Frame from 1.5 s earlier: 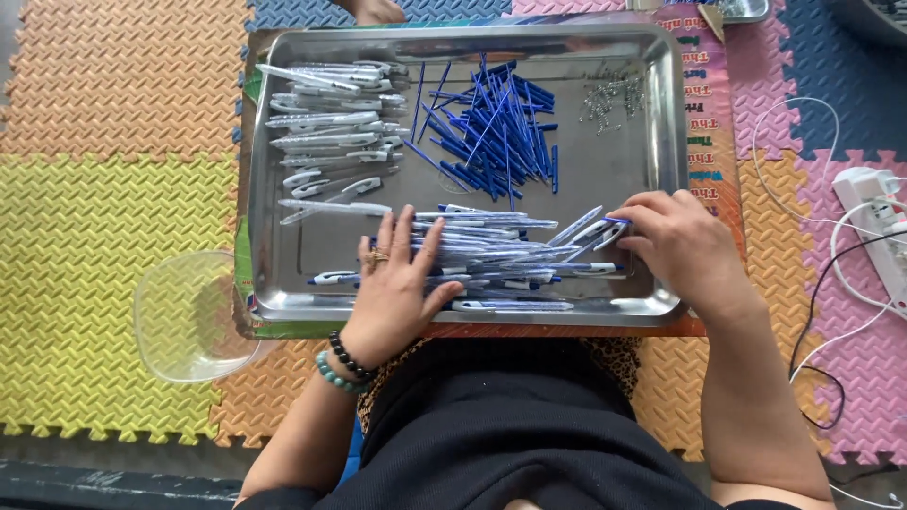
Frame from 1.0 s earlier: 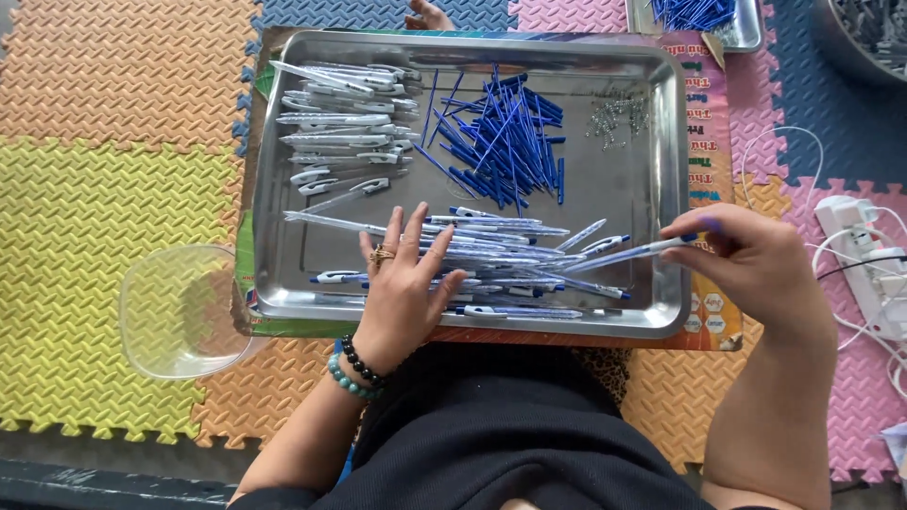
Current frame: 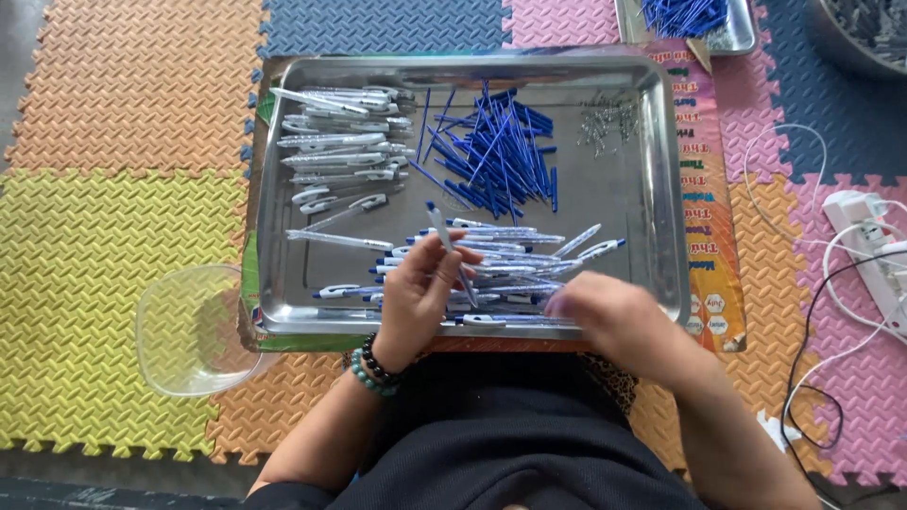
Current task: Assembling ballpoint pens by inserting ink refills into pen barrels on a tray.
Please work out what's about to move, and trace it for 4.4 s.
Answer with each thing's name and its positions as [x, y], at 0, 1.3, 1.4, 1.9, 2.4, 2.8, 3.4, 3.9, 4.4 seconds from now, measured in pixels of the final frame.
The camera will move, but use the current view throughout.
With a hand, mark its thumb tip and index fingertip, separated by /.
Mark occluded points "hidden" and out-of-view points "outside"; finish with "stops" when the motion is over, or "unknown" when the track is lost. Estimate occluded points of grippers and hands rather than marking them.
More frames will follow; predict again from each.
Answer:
clear pen with white clip: [452, 252] [508, 268] [510, 269] [505, 269] [510, 272] [507, 271] [504, 282] [491, 298] [476, 289]
blue ink refill: hidden [573, 244] [577, 243] [576, 256] [578, 265] [554, 295] hidden hidden hidden
left hand: [457, 257]/[464, 231] [510, 267]/[511, 220] [512, 269]/[511, 223] [508, 268]/[504, 220] [512, 274]/[505, 226] [512, 272]/[505, 224] [507, 285]/[508, 240] [496, 296]/[503, 252] [476, 259]/[487, 239]
right hand: [571, 302]/[557, 312] [524, 251]/[529, 243] [526, 248]/[534, 243] [520, 258]/[523, 248] [519, 262]/[525, 250] [515, 269]/[507, 264] [508, 211]/[508, 221] [561, 128]/[550, 141] [503, 209]/[480, 231]

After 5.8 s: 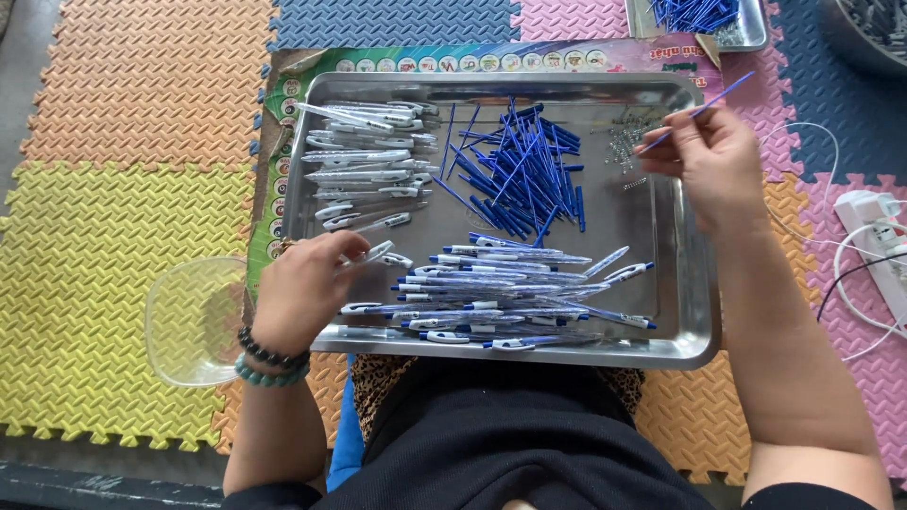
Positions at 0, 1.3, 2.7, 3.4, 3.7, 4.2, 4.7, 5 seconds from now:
clear pen with white clip: hidden [449, 270] [501, 279] [503, 306] [516, 292] [503, 300] [483, 301] [471, 308]
blue ink refill: [694, 113] [675, 157] [557, 273] hidden hidden hidden hidden [506, 239]
blue pen plunger: hidden hidden [475, 226] [516, 226] [533, 226] [551, 214] hidden hidden
left hand: [357, 268]/[362, 250] [430, 284]/[425, 260] [477, 249]/[485, 214] [497, 260]/[493, 212] [506, 292]/[517, 267] [499, 317]/[512, 292] [487, 297]/[493, 250] [475, 291]/[491, 284]
right hand: [678, 114]/[674, 119] [613, 187]/[621, 171] [507, 276]/[508, 267] [525, 225]/[513, 226] [535, 212]/[531, 221] [580, 174]/[568, 180] [517, 218]/[497, 235] [514, 221]/[496, 239]

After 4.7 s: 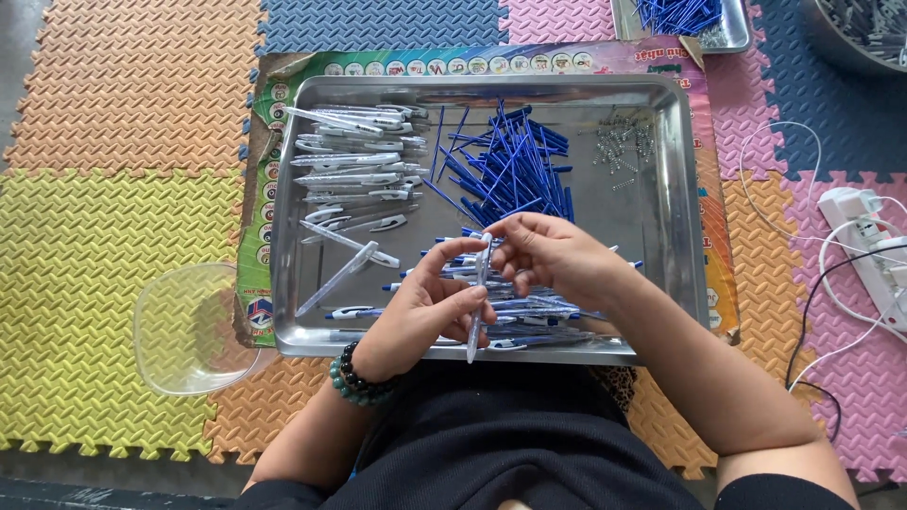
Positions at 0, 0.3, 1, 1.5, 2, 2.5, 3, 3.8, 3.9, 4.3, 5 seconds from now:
clear pen with white clip: [478, 297] [465, 304] [458, 311] [337, 221] [354, 244] hidden hidden hidden hidden hidden hidden
clear pen with white clip: hidden hidden hidden hidden hidden hidden hidden [492, 269] [493, 269] [493, 268] [500, 303]
blue ink refill: hidden [499, 235] [515, 212] [632, 138] [684, 114] [697, 119] [675, 152] [560, 264] [560, 265] [557, 272] [574, 228]
blue pen plunger: hidden hidden hidden hidden hidden hidden hidden [465, 214] [467, 215] [470, 216] [509, 237]
left hand: [481, 293]/[487, 246] [469, 288]/[485, 280] [461, 296]/[483, 297] [336, 260]/[323, 222] [350, 254]/[369, 227] [359, 267]/[380, 221] [424, 254]/[424, 244] [465, 241]/[474, 204] [469, 241]/[478, 204] [473, 247]/[477, 205] [497, 266]/[494, 208]
right hand: [510, 214]/[490, 231] [507, 217]/[489, 236] [515, 221]/[499, 235] [611, 154]/[591, 168] [652, 132]/[636, 139] [663, 129]/[646, 137] [622, 170]/[626, 154] [499, 269]/[507, 260] [500, 271]/[509, 260] [500, 271]/[504, 256] [515, 225]/[508, 228]

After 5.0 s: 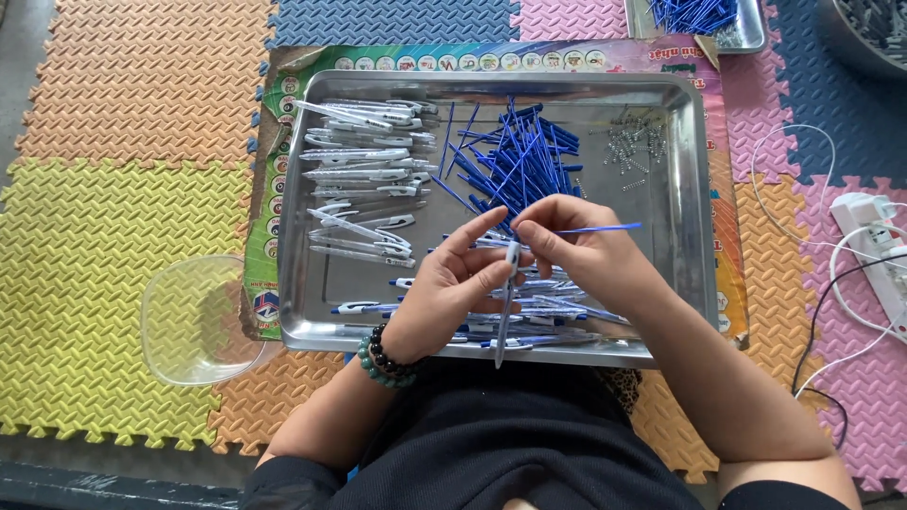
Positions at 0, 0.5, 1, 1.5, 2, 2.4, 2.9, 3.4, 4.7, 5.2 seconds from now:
clear pen with white clip: [506, 303] [488, 326] [495, 313] [493, 336] [484, 335] [367, 234] hidden hidden hidden hidden
clear pen with white clip: hidden hidden hidden hidden hidden hidden hidden [497, 234] [480, 264] [482, 268]
blue ink refill: [581, 229] [644, 159] [576, 197] [524, 227] [530, 231] [660, 136] hidden hidden [541, 229] [542, 241]
blue pen plunger: [516, 238] [560, 184] hidden hidden hidden hidden hidden hidden hidden hidden
left hand: [504, 266]/[501, 208] [500, 289]/[509, 235] [481, 255]/[501, 236] [489, 269]/[509, 255] [484, 271]/[503, 258] [326, 208]/[330, 198] [378, 220]/[381, 207] [450, 246]/[454, 237] [485, 265]/[477, 205] [487, 272]/[485, 215]
right hand: [522, 226]/[516, 229] [586, 138]/[572, 148] [527, 195]/[513, 188] [546, 187]/[530, 203] [536, 204]/[516, 218] [655, 118]/[628, 132] [537, 256]/[535, 245] [545, 215]/[547, 201] [497, 241]/[496, 233] [488, 255]/[497, 249]

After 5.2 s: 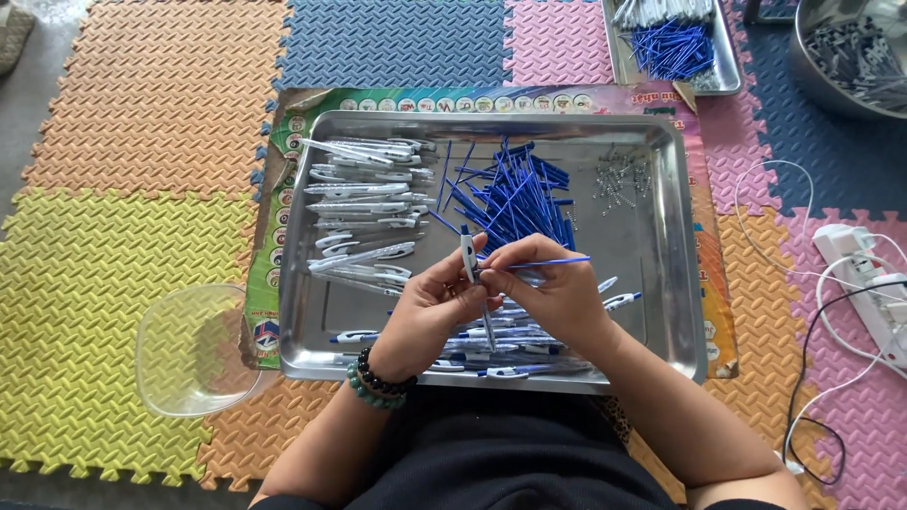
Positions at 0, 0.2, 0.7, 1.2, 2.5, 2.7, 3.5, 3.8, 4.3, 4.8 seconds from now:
clear pen with white clip: [478, 289] [479, 287] [482, 295] [493, 309] [487, 337] [483, 339] [477, 326] [458, 317] [381, 241] hidden
blue ink refill: [536, 264] [536, 264] [564, 243] [558, 219] [577, 184] [606, 162] [503, 245] [503, 256] [616, 145] [614, 154]
blue ink refill: hidden hidden hidden hidden [511, 232] [519, 191] hidden hidden hidden hidden
left hand: [483, 293]/[481, 238] [484, 292]/[480, 236] [488, 291]/[486, 246] [500, 306]/[503, 266] [493, 327]/[501, 266] [491, 325]/[494, 266] [480, 296]/[485, 265] [465, 284]/[482, 280] [373, 241]/[383, 222] [366, 234]/[351, 216]
right hand: [484, 277]/[492, 271] [480, 276]/[488, 273] [500, 253]/[505, 237] [504, 240]/[506, 246] [525, 175]/[517, 182] [559, 142]/[550, 150] [507, 226]/[498, 238] [505, 230]/[497, 243] [606, 146]/[603, 154] [575, 212]/[575, 201]

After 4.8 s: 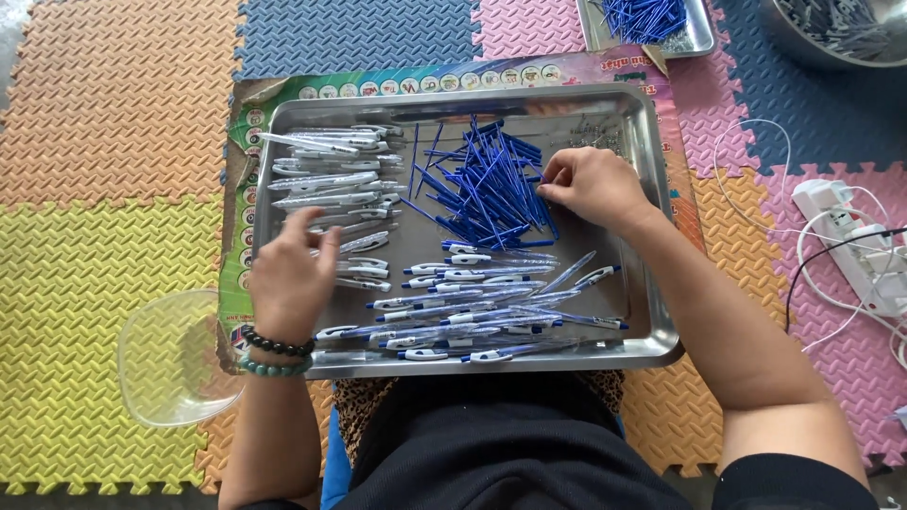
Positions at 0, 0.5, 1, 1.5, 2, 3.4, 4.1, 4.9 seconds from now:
clear pen with white clip: hidden hidden [497, 247] [471, 242] [468, 266] [468, 269] [476, 290] [471, 306]
blue ink refill: [583, 132] [582, 139] [567, 170] [575, 107] [517, 222] [510, 260] hidden hidden
left hand: [334, 233]/[318, 215] [434, 258]/[452, 244] [450, 257]/[456, 245] [439, 236]/[444, 220] [449, 233]/[449, 201] [452, 240]/[460, 207] [470, 251]/[481, 229] [465, 256]/[480, 231]
right hand: [548, 194]/[548, 183] [595, 164]/[595, 155] [585, 193]/[590, 189] [558, 103]/[562, 125] [479, 245]/[481, 234] [470, 258]/[469, 254] [485, 215]/[481, 224] [499, 196]/[492, 212]

